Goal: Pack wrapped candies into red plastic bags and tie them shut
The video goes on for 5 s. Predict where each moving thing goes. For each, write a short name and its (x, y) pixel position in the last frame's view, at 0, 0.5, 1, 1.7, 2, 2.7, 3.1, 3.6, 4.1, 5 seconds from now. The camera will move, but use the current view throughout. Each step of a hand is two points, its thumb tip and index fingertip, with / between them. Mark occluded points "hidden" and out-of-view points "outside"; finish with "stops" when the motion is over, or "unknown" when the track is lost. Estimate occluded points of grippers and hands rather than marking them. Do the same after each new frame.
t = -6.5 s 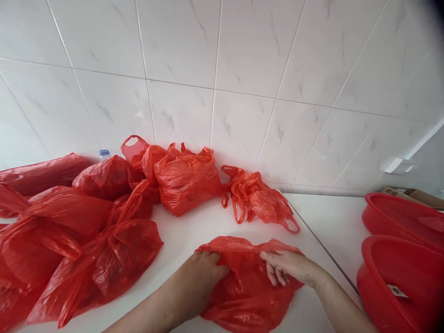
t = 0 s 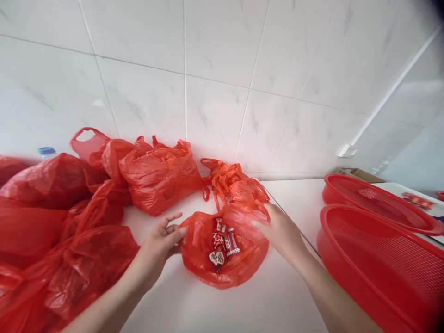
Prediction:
red plastic bag: (223, 248) (227, 224) (218, 251) (226, 234) (226, 237) (231, 234) (225, 237) (225, 245) (45, 212) (30, 234)
left hand: (188, 223)/(182, 212) (190, 187)/(187, 159) (202, 206)/(210, 196) (210, 206)/(210, 214) (211, 207)/(208, 216) (213, 238)/(211, 245) (224, 280)/(226, 262) (209, 259)/(219, 245) (41, 217)/(21, 189) (234, 226)/(232, 205)
right hand: (255, 218)/(260, 205) (287, 166)/(281, 175) (200, 223)/(198, 217) (235, 193)/(223, 220) (228, 218)/(219, 209) (231, 195)/(228, 189) (230, 197)/(229, 201) (226, 205)/(227, 214) (223, 205)/(226, 214) (258, 196)/(254, 197)

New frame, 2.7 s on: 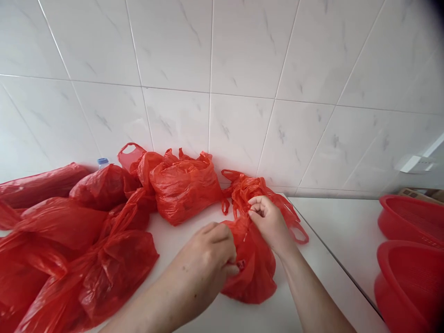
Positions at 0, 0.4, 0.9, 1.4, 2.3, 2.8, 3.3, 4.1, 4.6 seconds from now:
red plastic bag: (250, 264) (243, 265) (243, 273) (89, 216) (76, 235) stops
red plastic bag: (279, 207) (279, 207) (279, 207) (279, 207) (279, 210) (256, 222) (227, 262) (233, 258) (237, 254)
left hand: (229, 265)/(225, 274) (239, 325)/(242, 300) (224, 287)/(236, 272) (86, 220)/(79, 195) (256, 250)/(253, 223) (254, 263)/(235, 216) (222, 244)/(225, 254) (227, 250)/(232, 264) (197, 222)/(196, 218)
right hand: (251, 214)/(249, 206) (251, 215)/(250, 219) (246, 222)/(247, 234) (243, 223)/(246, 233) (285, 217)/(280, 217) (287, 206)/(273, 204) unknown

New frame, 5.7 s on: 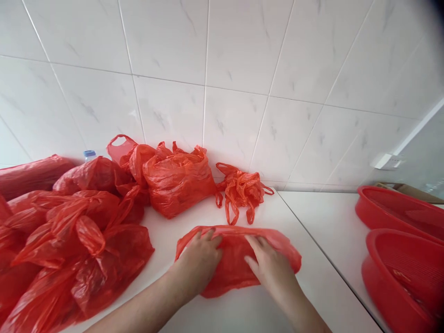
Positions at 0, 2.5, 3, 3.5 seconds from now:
red plastic bag: (236, 257) (229, 269) (230, 270) (219, 270)
left hand: (215, 269)/(222, 263) (187, 263)/(191, 241) (191, 260)/(194, 242) (188, 258)/(194, 240)

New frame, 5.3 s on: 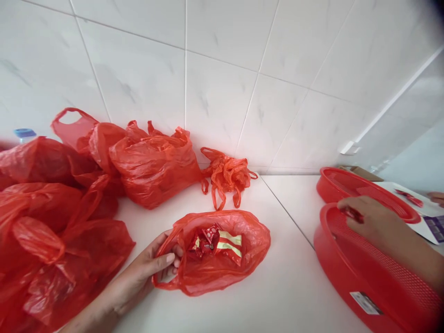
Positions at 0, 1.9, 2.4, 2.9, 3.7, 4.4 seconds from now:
red plastic bag: (219, 250) (215, 256) (207, 262) (214, 229) (217, 234) (228, 235)
small red candy packet with yellow lettering: (352, 214) (205, 291) (205, 291) hidden hidden hidden
left hand: (177, 255)/(180, 245) (176, 258)/(180, 242) (175, 275)/(181, 233) (155, 174)/(154, 162) (193, 203)/(198, 185) (224, 226)/(231, 232)

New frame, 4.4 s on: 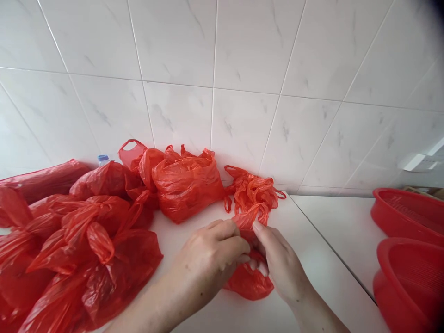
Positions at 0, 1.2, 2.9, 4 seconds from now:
red plastic bag: (250, 264) (250, 256) (76, 219) (76, 219)
red plastic bag: hidden (254, 195) (251, 197) (224, 240)
left hand: (247, 252)/(254, 259) (233, 258)/(229, 273) (106, 207)/(96, 183) (223, 241)/(221, 247)
right hand: (253, 218)/(254, 251) (261, 217)/(253, 216) (244, 219)/(245, 207) (228, 235)/(232, 222)

